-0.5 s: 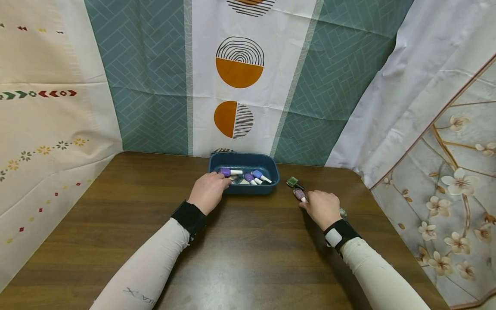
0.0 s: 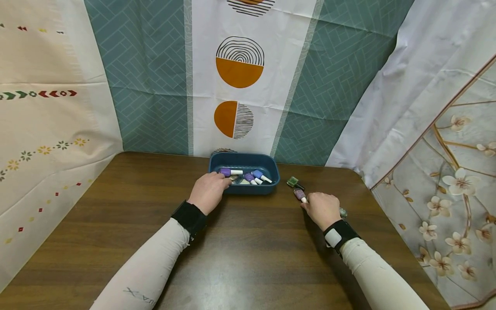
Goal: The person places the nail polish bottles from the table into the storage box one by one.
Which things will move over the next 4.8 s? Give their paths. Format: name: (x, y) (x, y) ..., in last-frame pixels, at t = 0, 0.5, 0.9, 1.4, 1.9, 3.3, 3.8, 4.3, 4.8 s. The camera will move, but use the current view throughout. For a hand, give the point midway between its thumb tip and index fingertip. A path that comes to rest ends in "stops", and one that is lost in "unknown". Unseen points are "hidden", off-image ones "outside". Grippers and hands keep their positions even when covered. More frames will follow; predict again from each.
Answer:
mauve nail polish bottle with white cap: (301, 196) (300, 196) (299, 194) (297, 190) (293, 183) (258, 177) (253, 179) stops
right hand: (305, 207) (306, 206) (305, 204) (303, 199) (299, 191) (264, 180) (259, 181) stops

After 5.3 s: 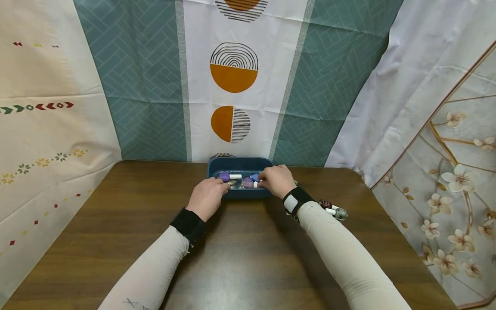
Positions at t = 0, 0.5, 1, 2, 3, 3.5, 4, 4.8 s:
right hand: (255, 183) (263, 172) (280, 171) (293, 185) (298, 193) stops

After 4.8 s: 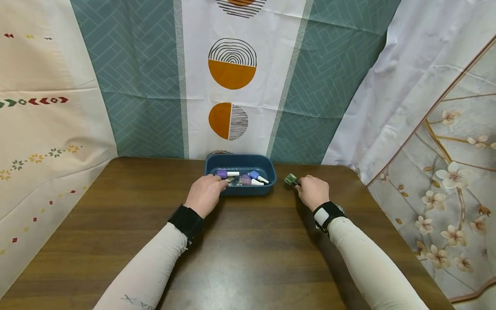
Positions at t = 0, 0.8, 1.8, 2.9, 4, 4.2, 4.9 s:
green nail polish bottle with black cap: (291, 180) (286, 173) (260, 171) (255, 176) stops
right hand: (297, 187) (290, 180) (265, 178) (262, 180) (269, 173) (280, 177) (312, 199)

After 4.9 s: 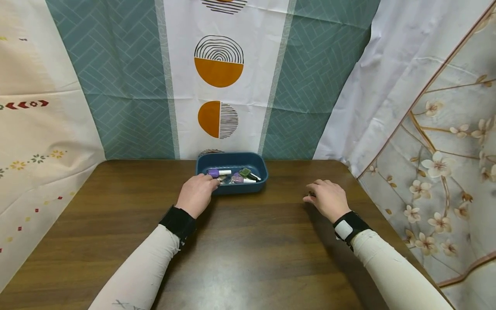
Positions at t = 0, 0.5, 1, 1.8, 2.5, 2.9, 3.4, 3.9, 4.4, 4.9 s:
clear grey nail polish bottle with white cap: (325, 203) (325, 203) (321, 203) (317, 199) (289, 174) (268, 163) (261, 162) (258, 161) (255, 162) (253, 165)
right hand: (303, 194) (316, 202) (320, 207) (315, 204) (285, 178) (266, 167) (259, 163) (256, 162) (254, 164) (253, 167)

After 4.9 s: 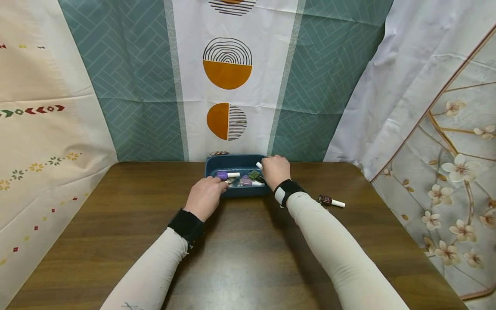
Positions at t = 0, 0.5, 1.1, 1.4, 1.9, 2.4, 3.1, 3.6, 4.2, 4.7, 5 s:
dark red nail polish bottle with white cap: (328, 201) (328, 201) (328, 201) (328, 201) (328, 201) (328, 201) (328, 201) (325, 201) (322, 201) (308, 192) (300, 190)
right hand: (261, 169) (262, 169) (270, 168) (286, 172) (293, 175) (303, 185) (317, 198) (320, 201) (319, 201) (306, 193) (300, 190)

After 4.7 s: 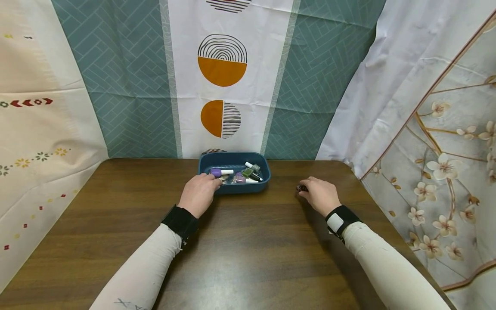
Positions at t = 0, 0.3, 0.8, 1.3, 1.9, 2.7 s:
dark red nail polish bottle with white cap: (302, 188) (296, 185) (285, 178) (273, 170) (255, 165) (247, 169)
right hand: (299, 191) (293, 188) (281, 180) (267, 173) (252, 170) (246, 173)

